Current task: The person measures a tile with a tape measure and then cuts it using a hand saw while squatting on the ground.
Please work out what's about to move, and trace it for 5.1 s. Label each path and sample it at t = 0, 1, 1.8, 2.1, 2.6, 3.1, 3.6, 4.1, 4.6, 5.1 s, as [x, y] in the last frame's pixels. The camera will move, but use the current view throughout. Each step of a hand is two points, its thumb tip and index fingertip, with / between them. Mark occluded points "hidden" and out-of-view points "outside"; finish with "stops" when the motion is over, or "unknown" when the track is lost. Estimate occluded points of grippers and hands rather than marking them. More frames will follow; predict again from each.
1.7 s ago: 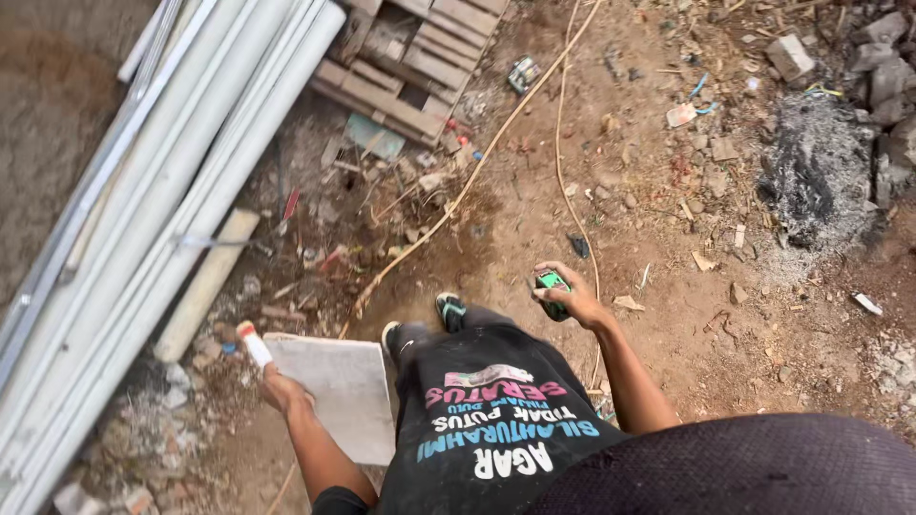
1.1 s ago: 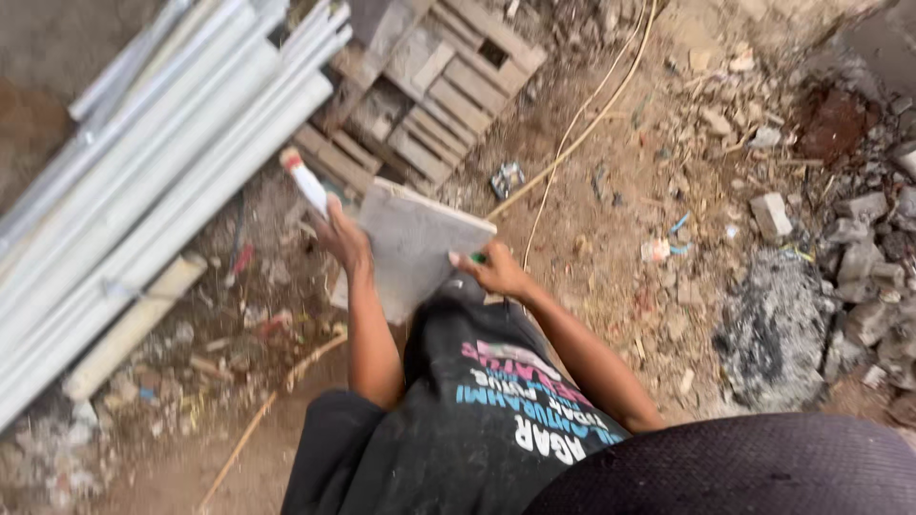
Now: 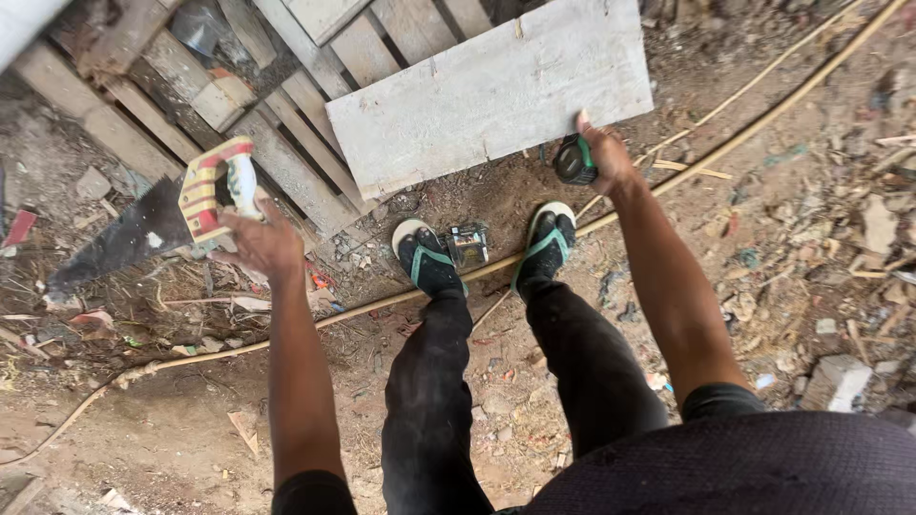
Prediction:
whitish rectangular tile board: [494, 94] [468, 75] stops
green and black tape measure: [575, 160] [456, 211] [444, 237] [358, 240] [340, 224] [347, 226] [351, 226] [351, 223] [355, 231] [378, 253]
hand saw with cream and red handle: [155, 226] [241, 137] stops
left hand: [269, 199]/[210, 213] [458, 199]/[461, 164] [450, 209]/[452, 198] [372, 223]/[377, 217] [361, 206]/[368, 212] [360, 202]/[360, 203] [359, 198]/[358, 196] [362, 196]/[360, 197] [365, 205]/[364, 206] [391, 236]/[396, 239]
right hand: [588, 118]/[573, 129] [439, 239]/[443, 201] [465, 229]/[479, 212] [562, 117]/[577, 118] [644, 59]/[641, 69] [616, 57]/[612, 63] [614, 25]/[617, 27] [431, 140]/[436, 142] [449, 131]/[445, 138] [459, 132]/[457, 142]

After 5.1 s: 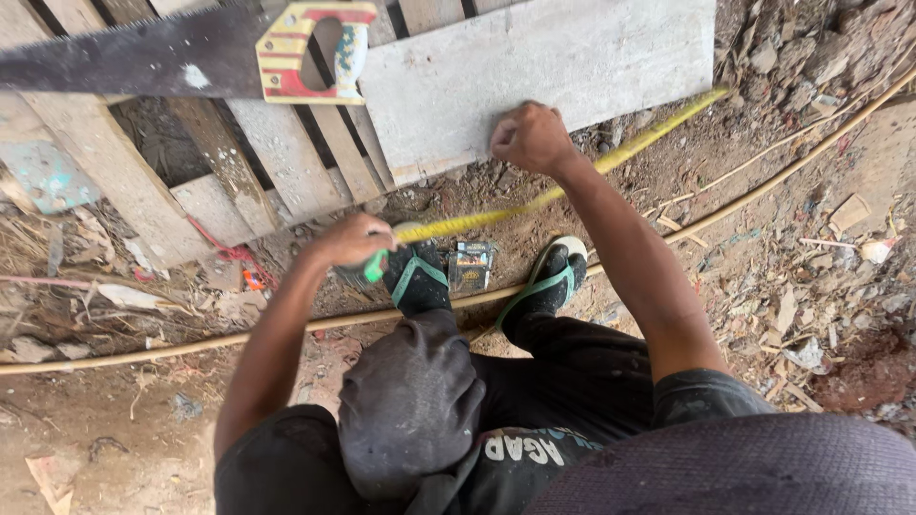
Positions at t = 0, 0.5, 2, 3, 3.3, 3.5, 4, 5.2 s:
whitish rectangular tile board: [541, 79] [541, 79] [541, 79] outside [233, 7] [198, 47] [60, 40] [611, 7]
green and black tape measure: [365, 266] [362, 280] [308, 204] hidden hidden hidden [290, 200] [290, 200]
hand saw with cream and red handle: [190, 56] [190, 56] [190, 56] [190, 56] [190, 56] [190, 56] [305, 40] [583, 189]
left hand: [391, 247]/[390, 251] [395, 283]/[388, 255] [333, 201]/[277, 143] [332, 129]/[320, 98] [149, 231]/[125, 206] [128, 268]/[109, 249] [15, 281]/outside [334, 200]/[299, 141]
right hand: [514, 140]/[509, 150] [519, 244]/[518, 228] [531, 109]/outside [513, 42]/[484, 50] [350, 125]/[334, 69] [341, 107]/[333, 78] [389, 114]/[364, 59] [639, 207]/[636, 201]

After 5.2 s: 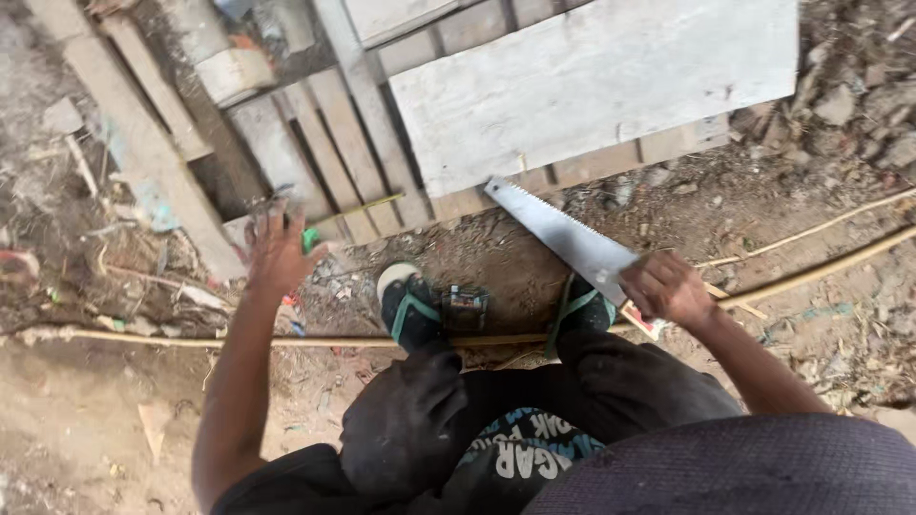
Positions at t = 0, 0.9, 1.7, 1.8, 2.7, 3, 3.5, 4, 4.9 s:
green and black tape measure: [303, 240] [369, 255] [383, 225] [379, 229] [383, 222] [382, 222] [385, 219] [380, 219] [370, 216]
hand saw with cream and red handle: [584, 250] [589, 256] [589, 256] [589, 256] [589, 256] [589, 256] [590, 257] [690, 257] [679, 172]
left hand: [328, 246]/[301, 197] [389, 269]/[393, 233] [415, 209]/[418, 197] [413, 212]/[415, 200] [411, 201]/[423, 192] [409, 201]/[422, 189] [407, 204]/[426, 189] [404, 201]/[424, 188] [404, 203]/[416, 190]
right hand: [627, 279]/[625, 272] [647, 169]/[637, 180] [689, 121]/[689, 134] [696, 121]/[694, 125] [709, 139]/[724, 133] [637, 311]/[652, 305] [646, 319]/[655, 315] [662, 328]/[664, 324] [694, 293]/[689, 279]

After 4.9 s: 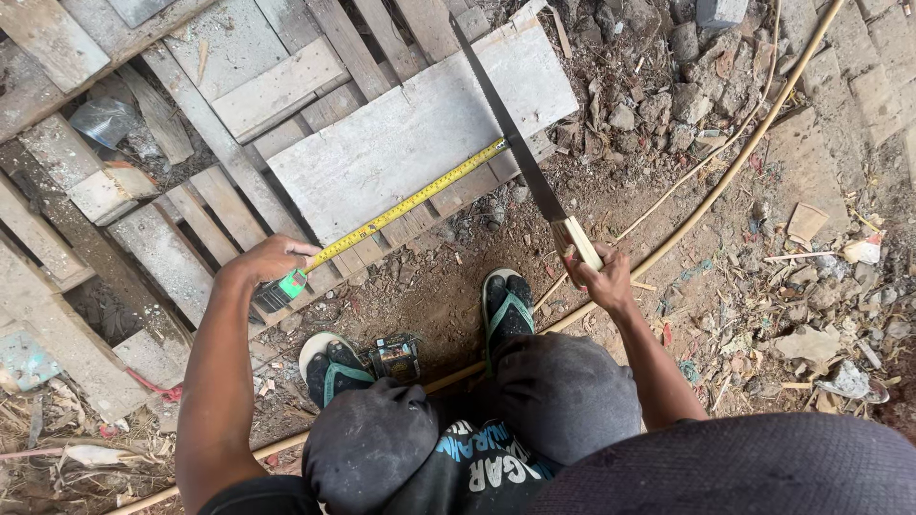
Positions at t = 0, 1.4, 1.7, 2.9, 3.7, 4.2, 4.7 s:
whitish rectangular tile board: [426, 136] [426, 136] [426, 136] [488, 95] [496, 94] stops
green and black tape measure: [281, 290] hidden [275, 376] [215, 308] stops
hand saw with cream and red handle: [532, 175] hidden hidden [578, 155] [604, 154] [597, 147] [610, 140]
left hand: [311, 266]/[321, 254] [285, 375]/[285, 349] [272, 382]/[238, 361] [392, 127]/[332, 122] [410, 109]/[390, 91] [525, 40]/[514, 29] [534, 29]/[522, 25]

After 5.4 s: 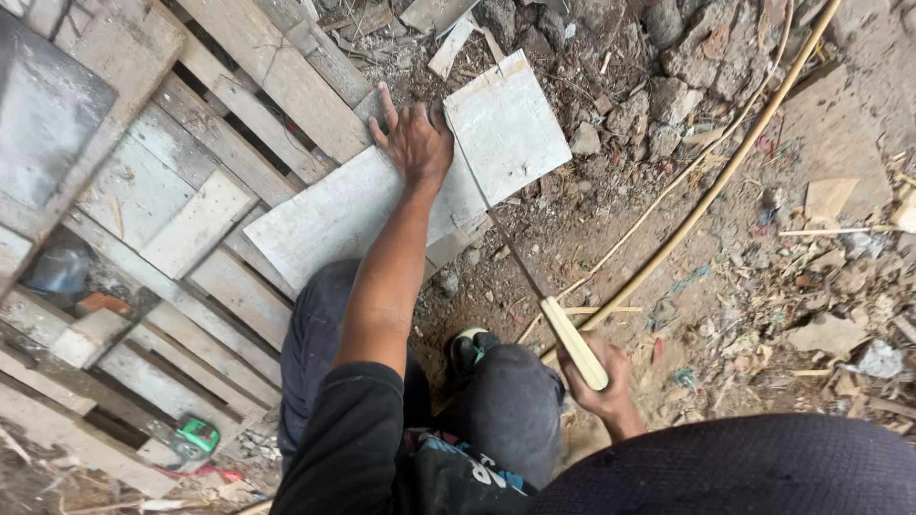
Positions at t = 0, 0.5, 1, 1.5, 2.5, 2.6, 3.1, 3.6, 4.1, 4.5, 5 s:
hand saw with cream and red handle: [525, 269] [500, 192] [498, 198] [520, 225] [530, 247] [480, 155] [463, 118] [465, 123] [491, 154] [472, 138] [468, 130]
left hand: [435, 97]/[428, 103] [435, 99]/[427, 111] [423, 117]/[422, 110] [425, 103]/[423, 99] [426, 113]/[423, 109] [432, 109]/[427, 99] [432, 109]/[430, 99] [432, 105]/[427, 102] [434, 105]/[432, 96] [435, 115]/[435, 109] [428, 99]/[429, 92]
right hand: [569, 350]/[567, 342] [553, 306]/[549, 299] [541, 285]/[537, 275] [555, 294]/[553, 289] [556, 299]/[554, 296] [529, 252]/[530, 254] [516, 218]/[517, 220] [524, 231]/[524, 232] [541, 247]/[540, 247] [516, 227]/[521, 230] [515, 214]/[517, 213]

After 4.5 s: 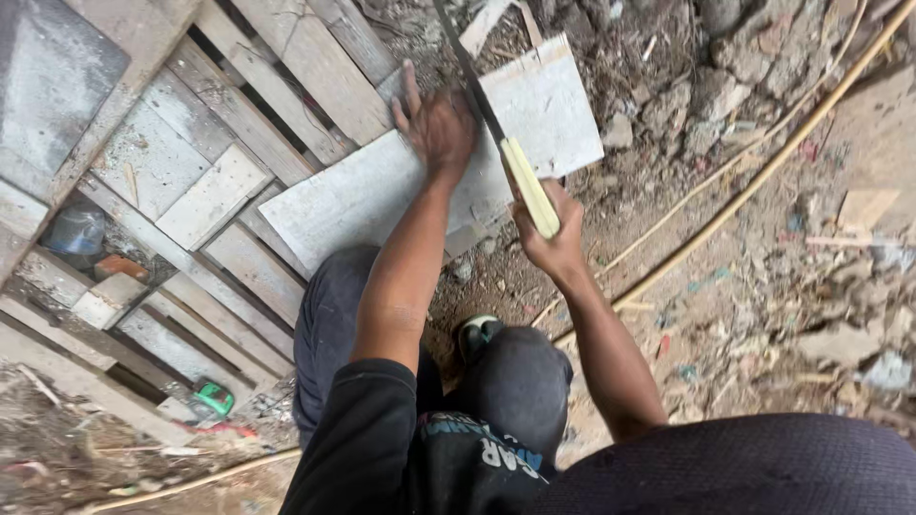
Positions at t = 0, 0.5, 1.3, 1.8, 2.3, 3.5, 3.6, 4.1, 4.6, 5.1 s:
hand saw with cream and red handle: [494, 126] [489, 116] [513, 162] [500, 139] [506, 137] [567, 295] [567, 269] [497, 121] [507, 150] [505, 140]
right hand: [535, 223]/[540, 225] [535, 209]/[536, 208] [558, 257]/[558, 259] [549, 239]/[554, 247] [552, 244]/[552, 247] [591, 318]/[590, 313] [594, 334]/[595, 333] [536, 224]/[536, 209] [562, 243]/[557, 245] [558, 238]/[557, 251]

